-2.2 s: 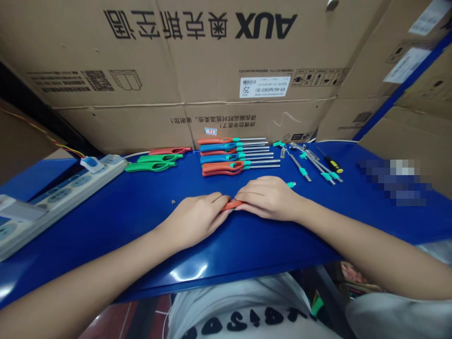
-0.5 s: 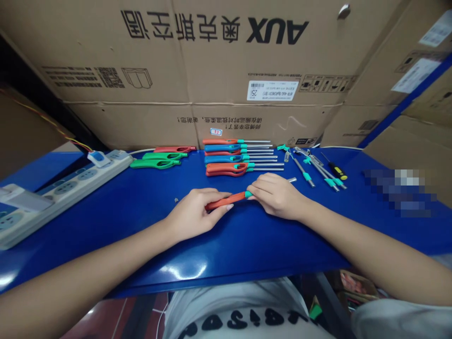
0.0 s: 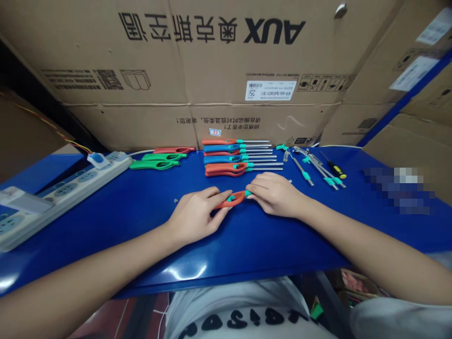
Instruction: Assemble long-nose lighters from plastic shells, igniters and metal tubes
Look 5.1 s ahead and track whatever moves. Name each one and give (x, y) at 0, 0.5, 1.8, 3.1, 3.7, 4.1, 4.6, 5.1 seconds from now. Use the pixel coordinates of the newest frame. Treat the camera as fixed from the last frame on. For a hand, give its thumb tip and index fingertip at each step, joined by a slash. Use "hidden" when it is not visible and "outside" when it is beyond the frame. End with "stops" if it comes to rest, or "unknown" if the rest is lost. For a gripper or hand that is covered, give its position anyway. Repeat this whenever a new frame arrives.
orange long-nose lighter: (237, 199) (249, 197) (255, 198) (239, 208) (245, 205) (259, 204) stops
teal plastic collar: (248, 194) (265, 192) (271, 194) (269, 199) hidden hidden hidden hidden
black and yellow screwdriver: (337, 170) (337, 170) (350, 143) (196, 183) (221, 162) (258, 154) (257, 161) (261, 159)
left hand: (228, 207)/(233, 193) (228, 206)/(231, 189) (226, 206)/(234, 193) (232, 216)/(240, 210) (235, 217)/(243, 203) (238, 220)/(243, 201) (232, 197)/(231, 189) (232, 198)/(231, 198)
right hand: (249, 196)/(248, 194) (266, 195)/(270, 194) (337, 146)/(342, 148) (206, 171)/(206, 177) (235, 145)/(232, 158) (273, 126)/(262, 146) (259, 144)/(261, 153) (262, 141)/(265, 148)

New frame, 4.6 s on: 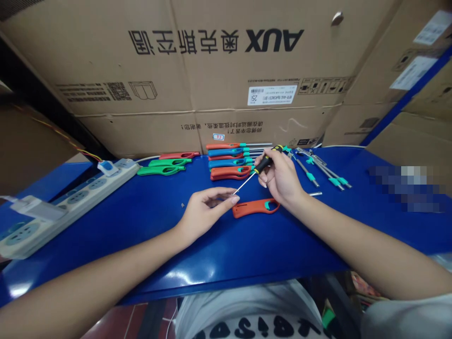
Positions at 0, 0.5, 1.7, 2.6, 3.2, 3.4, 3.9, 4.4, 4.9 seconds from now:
black and yellow screwdriver: (263, 164) (266, 162) (263, 173) (260, 161) (262, 159) (261, 159) (254, 166) (251, 171) (250, 173)
left hand: (239, 200)/(238, 192) (239, 201)/(238, 201) (243, 219)/(244, 220) (247, 217)/(244, 218) (247, 215)/(243, 214) (250, 215)/(244, 217) (244, 223)/(245, 201) (242, 222)/(247, 208) (242, 223)/(248, 207)
right hand: (264, 148)/(266, 156) (267, 144)/(270, 151) (255, 157)/(260, 162) (247, 184)/(251, 140) (248, 177)/(257, 137) (247, 178)/(256, 137) (241, 185)/(247, 147) (240, 188)/(243, 152) (239, 189)/(242, 154)

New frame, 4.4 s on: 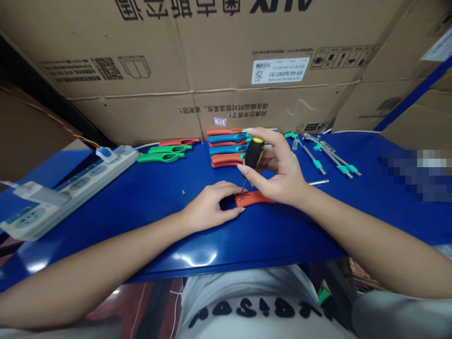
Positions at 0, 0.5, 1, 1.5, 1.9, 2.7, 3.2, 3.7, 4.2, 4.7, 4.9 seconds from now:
black and yellow screwdriver: (253, 155) (252, 158) (250, 160) (247, 163) (246, 161) (253, 158) (259, 162) (250, 162) (246, 158) (247, 161) (248, 165)
right hand: (240, 175)/(245, 135) (240, 176)/(243, 136) (241, 178)/(241, 138) (239, 182)/(232, 145) (239, 172)/(231, 140) (243, 165)/(238, 137) (248, 165)/(245, 146) (252, 159)/(239, 142) (249, 161)/(233, 140) (248, 164)/(233, 141) (247, 165)/(235, 140)

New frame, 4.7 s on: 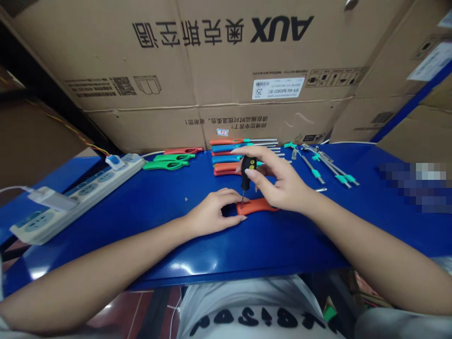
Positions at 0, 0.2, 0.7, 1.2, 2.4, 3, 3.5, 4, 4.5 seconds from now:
black and yellow screwdriver: (248, 170) (249, 174) (245, 171) (249, 174) (256, 172) (247, 170) (248, 172) (253, 171) (255, 178)
right hand: (249, 173)/(235, 152) (248, 174)/(237, 151) (254, 168)/(234, 150) (246, 178)/(232, 160) (248, 176)/(240, 159) (254, 165)/(234, 151) (249, 166)/(235, 156) (248, 171)/(240, 158) (249, 176)/(238, 163)

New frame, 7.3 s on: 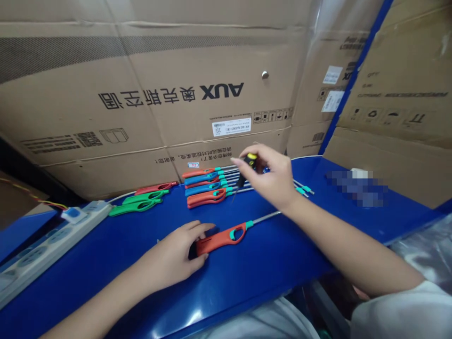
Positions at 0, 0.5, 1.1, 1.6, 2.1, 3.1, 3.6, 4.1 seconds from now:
orange long-nose lighter: (232, 235) (228, 226) (213, 182) stops
teal plastic collar: (249, 224) (243, 220) (225, 178) stops
black and yellow screwdriver: (248, 167) (275, 157) (271, 170) (280, 187) (276, 188) stops
red lighter shell half: (155, 187) (155, 187) (155, 187) (155, 187) (155, 187) (166, 186) (167, 185) (163, 173)
red lighter shell half: (156, 189) (156, 189) (156, 189) (156, 189) (156, 189) (167, 187) (168, 186) (164, 175)
left hand: (206, 252)/(219, 229) (205, 233)/(218, 228) (198, 187)/(204, 186) (201, 187)/(202, 185) (201, 188)/(204, 181) (165, 184)/(163, 186) (171, 188)/(167, 189) (164, 177)/(164, 179)
right hand: (234, 164)/(240, 161) (267, 155)/(272, 153) (265, 173)/(267, 174) (273, 185)/(273, 180) (266, 180)/(269, 176) (247, 190)/(252, 187) (245, 185)/(247, 182) (245, 183)/(247, 181)

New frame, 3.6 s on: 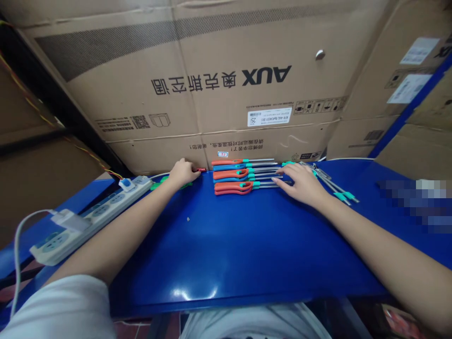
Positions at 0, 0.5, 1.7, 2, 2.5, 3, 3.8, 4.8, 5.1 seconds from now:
red lighter shell half: (197, 169) (195, 157) (244, 210) (248, 207) (258, 200) (256, 231) (254, 231) (247, 227) (241, 224)
red lighter shell half: (198, 170) (196, 159) (243, 217) (246, 216) (248, 215) (245, 211) stops
metal tube with igniter wires: hidden hidden hidden hidden hidden hidden (323, 167) (322, 160) (317, 159)
left hand: (200, 173)/(196, 173) (196, 161)/(195, 164) (229, 220)/(228, 209) (233, 221)/(229, 214) (229, 218)/(230, 210) (233, 219)/(231, 209) (241, 237)/(245, 228) (232, 232)/(234, 227) (226, 229)/(227, 225)
right hand: (274, 179)/(276, 176) (276, 177)/(276, 176) (262, 232)/(261, 223) (265, 221)/(267, 215) (273, 190)/(281, 195) (270, 217)/(281, 218) (313, 168)/(324, 173) (325, 167)/(326, 164) (310, 162)/(317, 162)

